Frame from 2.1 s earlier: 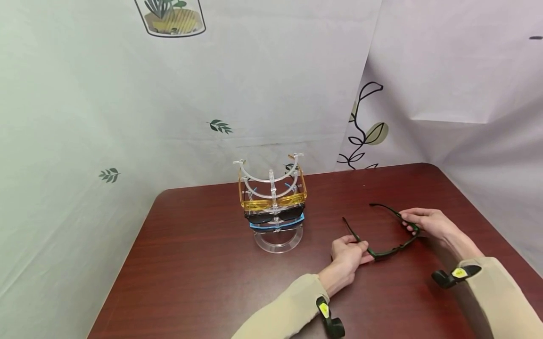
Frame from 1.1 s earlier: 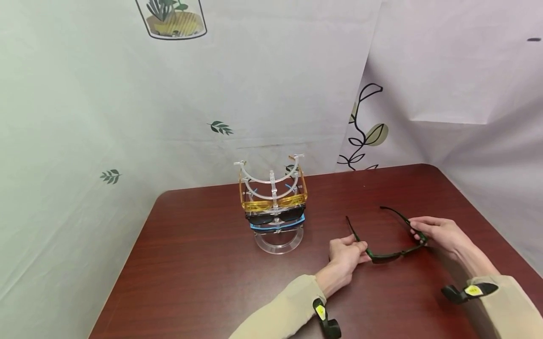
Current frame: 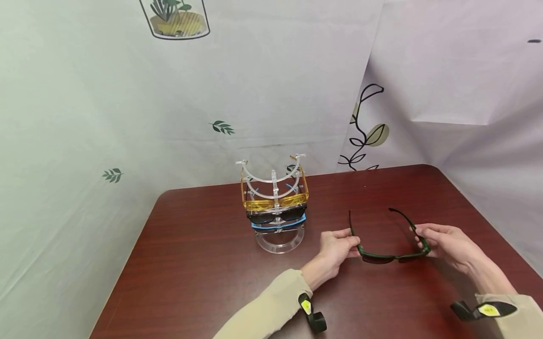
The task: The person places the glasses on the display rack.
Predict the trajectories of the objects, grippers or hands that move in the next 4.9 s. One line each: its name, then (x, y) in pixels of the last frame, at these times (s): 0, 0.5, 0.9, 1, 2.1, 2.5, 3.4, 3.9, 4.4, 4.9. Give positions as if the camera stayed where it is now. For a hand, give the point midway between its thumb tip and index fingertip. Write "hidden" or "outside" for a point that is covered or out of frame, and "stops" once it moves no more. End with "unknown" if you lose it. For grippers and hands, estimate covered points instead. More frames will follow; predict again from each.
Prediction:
green-framed sunglasses: (396, 258) (395, 257) (397, 255) (397, 254) (394, 246) (392, 243) (372, 228) (356, 220) (336, 212) (318, 202)
left hand: (357, 238) (355, 235) (356, 231) (356, 230) (350, 218) (346, 214) (325, 198) (308, 190) (288, 183) (271, 176)
right hand: (416, 231) (420, 230) (424, 229) (425, 228) (426, 221) (425, 217) (406, 199) (390, 191) (368, 182) (348, 173)

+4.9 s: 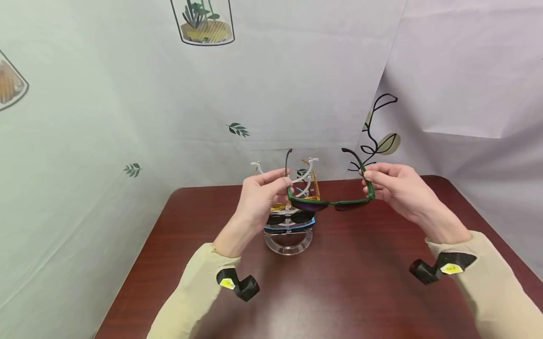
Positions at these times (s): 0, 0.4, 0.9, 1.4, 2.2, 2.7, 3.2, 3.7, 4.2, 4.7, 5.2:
green-framed sunglasses: (332, 203) (319, 198) (308, 194) (297, 190) (289, 187) stops
left hand: (287, 176) (275, 173) (266, 173) (256, 169) (250, 168) stops
right hand: (362, 177) (347, 170) (335, 166) (324, 164) (317, 162) stops

